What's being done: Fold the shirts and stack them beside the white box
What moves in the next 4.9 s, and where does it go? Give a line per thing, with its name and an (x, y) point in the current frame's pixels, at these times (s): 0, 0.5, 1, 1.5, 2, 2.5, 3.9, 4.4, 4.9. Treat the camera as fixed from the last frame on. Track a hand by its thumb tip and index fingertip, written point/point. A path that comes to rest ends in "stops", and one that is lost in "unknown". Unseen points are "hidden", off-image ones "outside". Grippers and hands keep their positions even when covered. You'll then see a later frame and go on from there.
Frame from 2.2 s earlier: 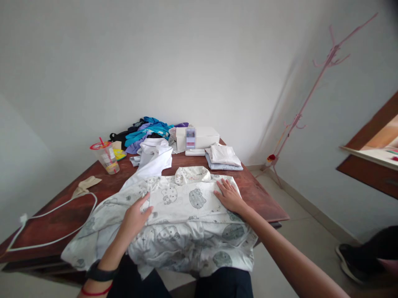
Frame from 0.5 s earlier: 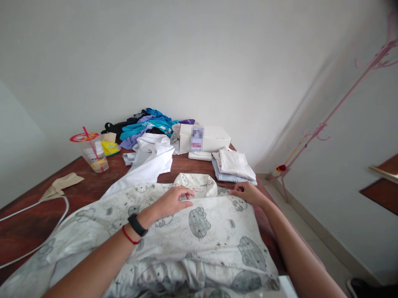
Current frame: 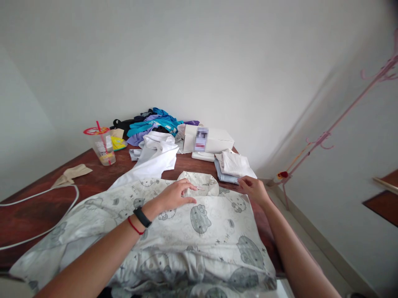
white shirt with grey cartoon cat print: (187, 240) (185, 242) (186, 243) (186, 243) (186, 248) (185, 253) (182, 253) (182, 248) (180, 248)
left hand: (199, 203)/(198, 191) (207, 242)/(216, 209) (209, 263)/(222, 221) (213, 247)/(222, 221) (187, 229)/(191, 211) (173, 232)/(174, 207) (212, 253)/(210, 217) (190, 251)/(186, 210) (183, 228)/(179, 205)
right hand: (238, 180)/(241, 187) (226, 190)/(224, 197) (228, 188)/(226, 194) (227, 189)/(224, 193) (239, 234)/(241, 237) (252, 271)/(246, 255) (209, 234)/(211, 212) (222, 235)/(225, 214) (222, 233)/(223, 212)

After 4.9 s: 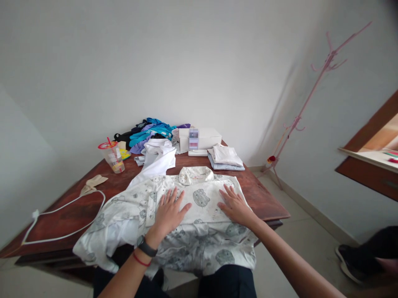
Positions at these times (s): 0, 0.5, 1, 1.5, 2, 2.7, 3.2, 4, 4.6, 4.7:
left hand: (190, 205)/(184, 192) (202, 205)/(203, 189) (190, 211)/(189, 198) (122, 227)/(114, 218) (104, 236)/(102, 233) (93, 215)/(98, 219) (113, 222)/(119, 213) (208, 186)/(210, 185) (208, 185)/(208, 187) (207, 185)/(207, 187)
right hand: (219, 204)/(219, 191) (189, 253)/(186, 206) (209, 222)/(200, 202) (238, 195)/(235, 192) (239, 195)/(237, 192) (240, 194)/(237, 193) (244, 192)/(241, 192) (222, 196)/(220, 193) (213, 219)/(216, 210) (221, 227)/(225, 223)

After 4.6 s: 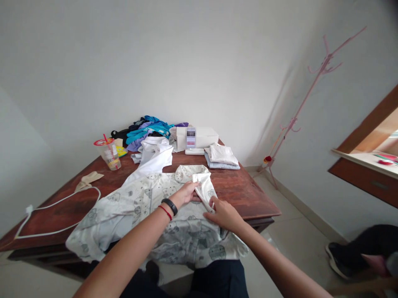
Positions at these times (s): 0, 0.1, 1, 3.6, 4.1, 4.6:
white shirt with grey cartoon cat print: (183, 219) (184, 220) (181, 218) (189, 202) stops
right hand: (206, 215)/(210, 207) (214, 223)/(218, 219) (189, 272)/(180, 237) (235, 211)/(234, 201) (213, 232)/(206, 208) (217, 242)/(206, 211)

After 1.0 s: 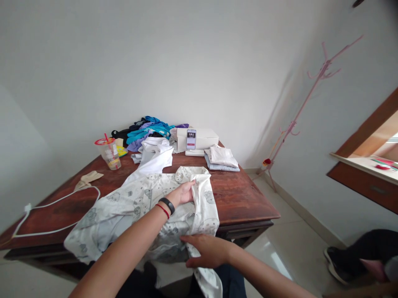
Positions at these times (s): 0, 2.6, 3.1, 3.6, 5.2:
white shirt with grey cartoon cat print: (180, 219) (188, 204) (189, 205) (190, 204) (187, 202)
right hand: (188, 274)/(180, 239) (235, 213)/(234, 203) (212, 234)/(206, 209) (217, 244)/(206, 213) (219, 223)/(222, 231)

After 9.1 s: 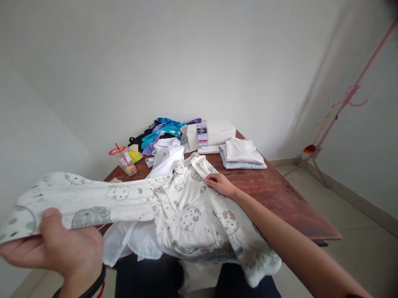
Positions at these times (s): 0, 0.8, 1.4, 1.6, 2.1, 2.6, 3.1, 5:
white shirt with grey cartoon cat print: (194, 214) (192, 214) (197, 216) (196, 215) (196, 216) (200, 214) (198, 218) (213, 218)
right hand: (205, 181)/(205, 184) (207, 172)/(204, 173) (211, 172)/(208, 169) unknown

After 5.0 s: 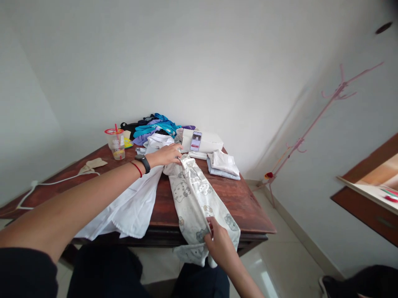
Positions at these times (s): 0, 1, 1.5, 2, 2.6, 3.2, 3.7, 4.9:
white shirt with grey cartoon cat print: (198, 207) (203, 207) (202, 207) (210, 209) (230, 205) (235, 203) (211, 187) (207, 189)
left hand: (182, 162)/(179, 162) (196, 163)/(188, 162) (191, 158)/(187, 157) (190, 166)/(184, 160) (204, 171)/(203, 165) (223, 197)/(223, 185) unknown

